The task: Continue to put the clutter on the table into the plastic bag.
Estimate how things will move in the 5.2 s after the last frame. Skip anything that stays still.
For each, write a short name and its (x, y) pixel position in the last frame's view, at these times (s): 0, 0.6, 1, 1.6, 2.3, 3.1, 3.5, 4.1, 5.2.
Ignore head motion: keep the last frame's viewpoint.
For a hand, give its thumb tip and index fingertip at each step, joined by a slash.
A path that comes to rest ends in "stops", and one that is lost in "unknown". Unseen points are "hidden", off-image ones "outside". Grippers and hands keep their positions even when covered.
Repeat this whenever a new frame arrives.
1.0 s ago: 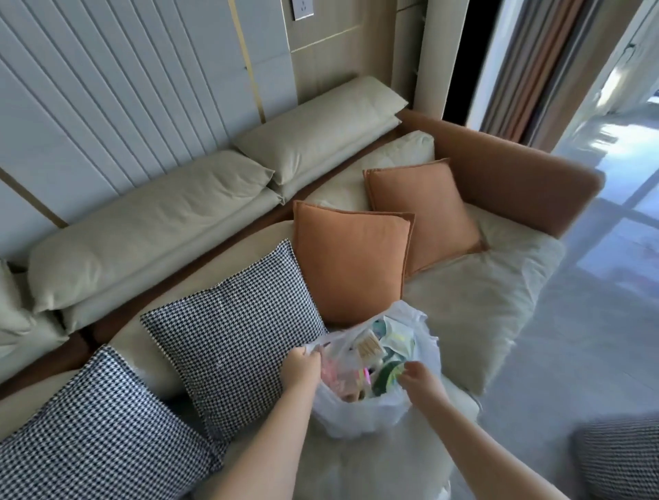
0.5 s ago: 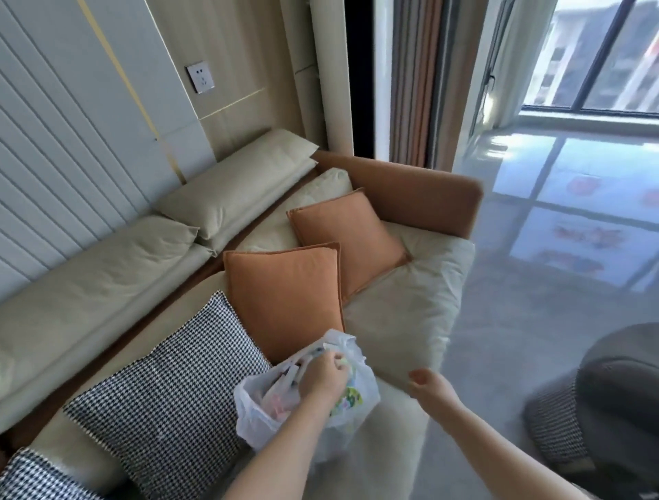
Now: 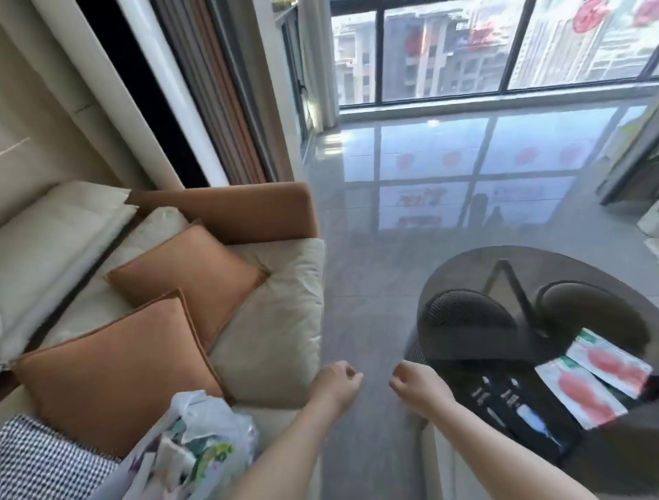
black face mask packet: (532, 416) (532, 416) (532, 416) (528, 413) (498, 411) (525, 400) (563, 386) (562, 384) (596, 355)
left hand: (361, 369)/(355, 372) (488, 369)/(480, 373) (495, 374)/(490, 379) (498, 394)/(495, 385) (472, 386)/(466, 382) (498, 375)/(493, 364) (536, 360)/(537, 352) (544, 365)/(538, 354) (578, 336)/(577, 327)
right hand: (394, 376)/(396, 380) (529, 397)/(533, 396) (541, 413)/(546, 417) (546, 436)/(564, 444) (526, 436)/(533, 439) (552, 422)/(562, 424) (590, 412)/(600, 413) (585, 408)/(602, 412) (616, 377)/(641, 381)

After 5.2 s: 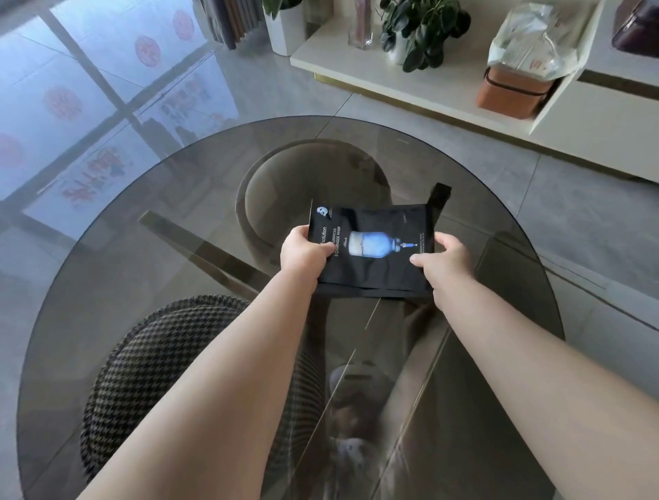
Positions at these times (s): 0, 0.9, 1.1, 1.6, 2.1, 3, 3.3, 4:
black face mask packet: (371, 248) (261, 437) outside hidden hidden hidden hidden hidden
left hand: (332, 244)/(320, 228) (171, 472)/(171, 446) outside unknown
right hand: (412, 259)/(430, 232) (353, 438)/(358, 386) outside unknown

